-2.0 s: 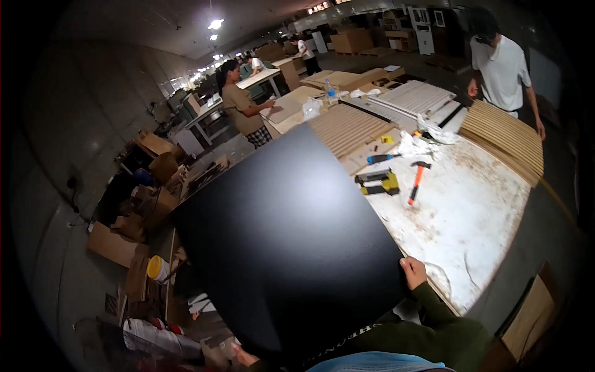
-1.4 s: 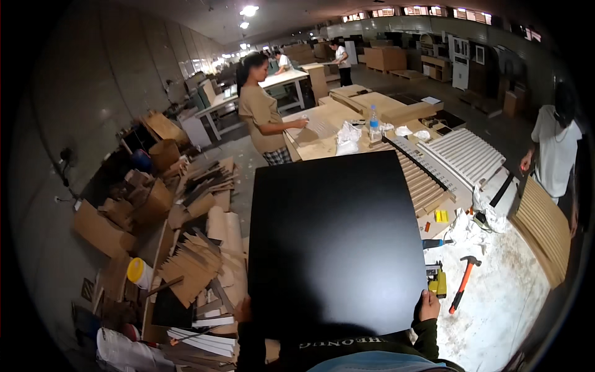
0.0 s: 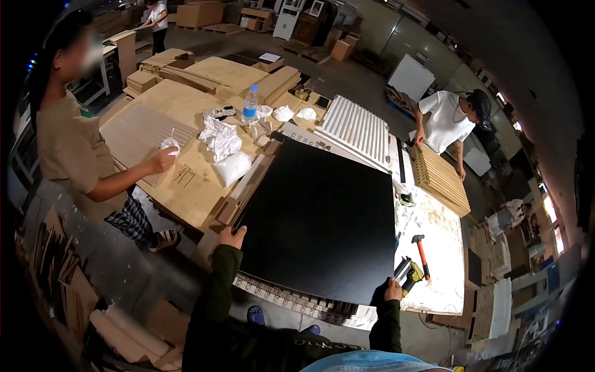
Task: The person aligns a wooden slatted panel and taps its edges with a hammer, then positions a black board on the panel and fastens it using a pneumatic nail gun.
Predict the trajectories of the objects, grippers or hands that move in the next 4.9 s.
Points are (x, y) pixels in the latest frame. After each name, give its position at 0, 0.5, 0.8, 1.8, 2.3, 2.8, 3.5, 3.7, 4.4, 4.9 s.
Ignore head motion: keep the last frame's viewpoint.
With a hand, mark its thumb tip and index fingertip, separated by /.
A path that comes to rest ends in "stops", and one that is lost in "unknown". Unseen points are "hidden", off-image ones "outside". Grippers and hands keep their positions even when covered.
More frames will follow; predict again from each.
large black board: (322, 219) (318, 219) (316, 217) (309, 217) (327, 219) (336, 220) (335, 230) (335, 229) (343, 227) (342, 229)
left hand: (246, 227)/(235, 229) (243, 228)/(228, 226) (242, 229)/(232, 224) (234, 231)/(225, 219) (236, 224)/(226, 205) (229, 219)/(220, 203) (243, 231)/(234, 217) (243, 232)/(234, 217) (250, 230)/(240, 215) (251, 232)/(241, 218)
right hand: (394, 276)/(389, 283) (387, 279)/(383, 285) (384, 279)/(385, 277) (366, 289)/(370, 284) (348, 282)/(359, 279) (343, 280)/(351, 277) (336, 310)/(347, 298) (340, 308)/(345, 299) (337, 311)/(342, 302) (338, 304)/(342, 297)

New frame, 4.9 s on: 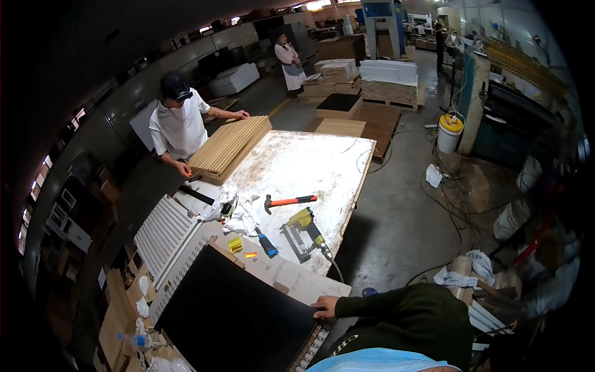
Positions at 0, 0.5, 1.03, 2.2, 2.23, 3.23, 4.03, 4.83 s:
large black board: (232, 312) (229, 314) (227, 312) (228, 316) (229, 317) (229, 328) stops
claw hammer with orange handle: (289, 201) (289, 201) (289, 201) (289, 201) (289, 201) (287, 206) (255, 294) (260, 309)
left hand: outside outside outside (280, 347)/(255, 347) (280, 347)/(255, 347) (309, 314)/(282, 315) (264, 287)/(261, 286) (266, 308)/(261, 312)
right hand: (316, 316)/(312, 308) (315, 312)/(315, 308) (307, 308)/(308, 304) (301, 307)/(304, 300) (301, 307)/(304, 300) (312, 207)/(311, 200) (315, 296)/(308, 292) (271, 303)/(264, 288)

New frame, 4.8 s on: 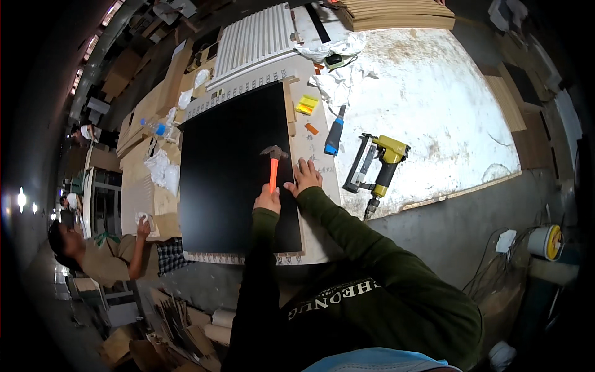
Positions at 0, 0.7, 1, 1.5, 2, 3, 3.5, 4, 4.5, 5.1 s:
claw hammer with orange handle: (272, 181) (261, 145) (237, 138) (218, 152) (193, 170) (206, 126) (219, 120) (241, 95) (268, 107) (214, 275)
left hand: (276, 188)/(270, 186) (265, 153)/(258, 154) (243, 146)/(237, 148) (223, 160)/(218, 161) (200, 174)/(196, 176) (210, 133)/(207, 133) (220, 128)/(218, 128) (242, 106)/(240, 106) (269, 113)/(267, 112) (222, 264)/(224, 268)
right hand: (287, 184)/(297, 165) (283, 185)/(294, 160) (283, 186)/(293, 161) (289, 185)/(299, 159) (297, 181)/(307, 155) unknown

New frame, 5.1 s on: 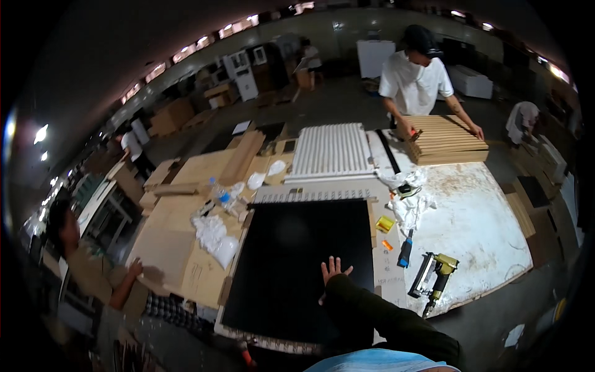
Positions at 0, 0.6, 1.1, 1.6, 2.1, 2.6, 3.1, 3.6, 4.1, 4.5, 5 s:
claw hammer with orange handle: (248, 359) (228, 322) (238, 319) (255, 319) (279, 322) (322, 325) (337, 329) (348, 327) (352, 328) (353, 329) (329, 328)
left hand: (255, 351)/(254, 355) (234, 325)/(228, 325) (242, 322)/(237, 321) (259, 325)/(254, 324) (283, 329)/(276, 328) (323, 334)/(316, 329) (338, 336)/(331, 333) (347, 334)/(341, 330) (351, 332)/(344, 328) (351, 335)/(345, 330) (332, 334)/(325, 331)
right hand: (322, 301)/(326, 263) (273, 320)/(281, 294) (300, 319)/(308, 298) (376, 321)/(386, 314) (378, 323)/(379, 324) (371, 327)/(372, 326) (372, 329)/(373, 329) (372, 334)/(373, 327) (369, 336)/(372, 327) (371, 335)/(374, 328) (367, 340)/(376, 327)

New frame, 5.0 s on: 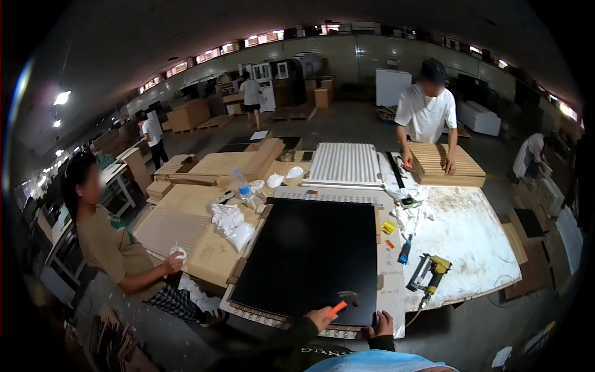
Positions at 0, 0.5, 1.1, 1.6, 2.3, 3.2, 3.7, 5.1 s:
claw hammer with orange handle: (335, 311) (226, 328) (234, 347) (217, 326) (239, 296) (238, 296) (237, 297) (231, 297)
left hand: (338, 315)/(331, 314) (232, 327)/(230, 334) (238, 347)/(236, 352) (220, 319)/(222, 325) (247, 292)/(243, 297) (246, 292)/(242, 294) (244, 293)/(241, 295) (241, 294)/(239, 291)
right hand: (368, 329)/(377, 316) (286, 316)/(293, 290) (244, 304)/(243, 284) (250, 306)/(245, 287) (260, 311)/(254, 290) (265, 311)/(256, 293) (271, 311)/(261, 294) (290, 317)/(288, 300)

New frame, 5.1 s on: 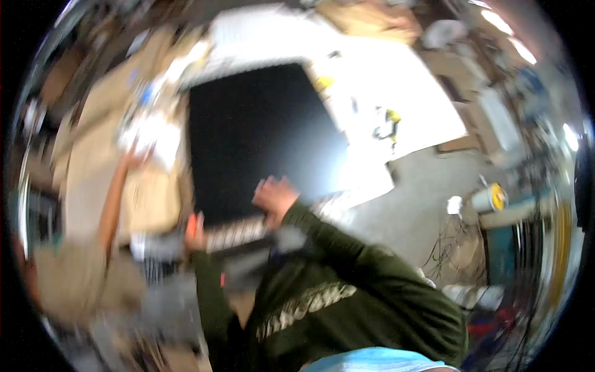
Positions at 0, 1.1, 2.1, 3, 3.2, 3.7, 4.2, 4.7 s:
claw hammer with orange handle: (192, 229) (205, 216) (213, 214) stops
left hand: (201, 218)/(195, 216) (207, 216)/(201, 209) (222, 205)/(213, 195) stops
right hand: (271, 213)/(259, 195) (276, 213)/(260, 197) (290, 208)/(276, 191) (311, 202)/(297, 187) (314, 203)/(300, 188) (325, 199)/(313, 184) (337, 194)/(326, 178) (334, 196)/(329, 180)

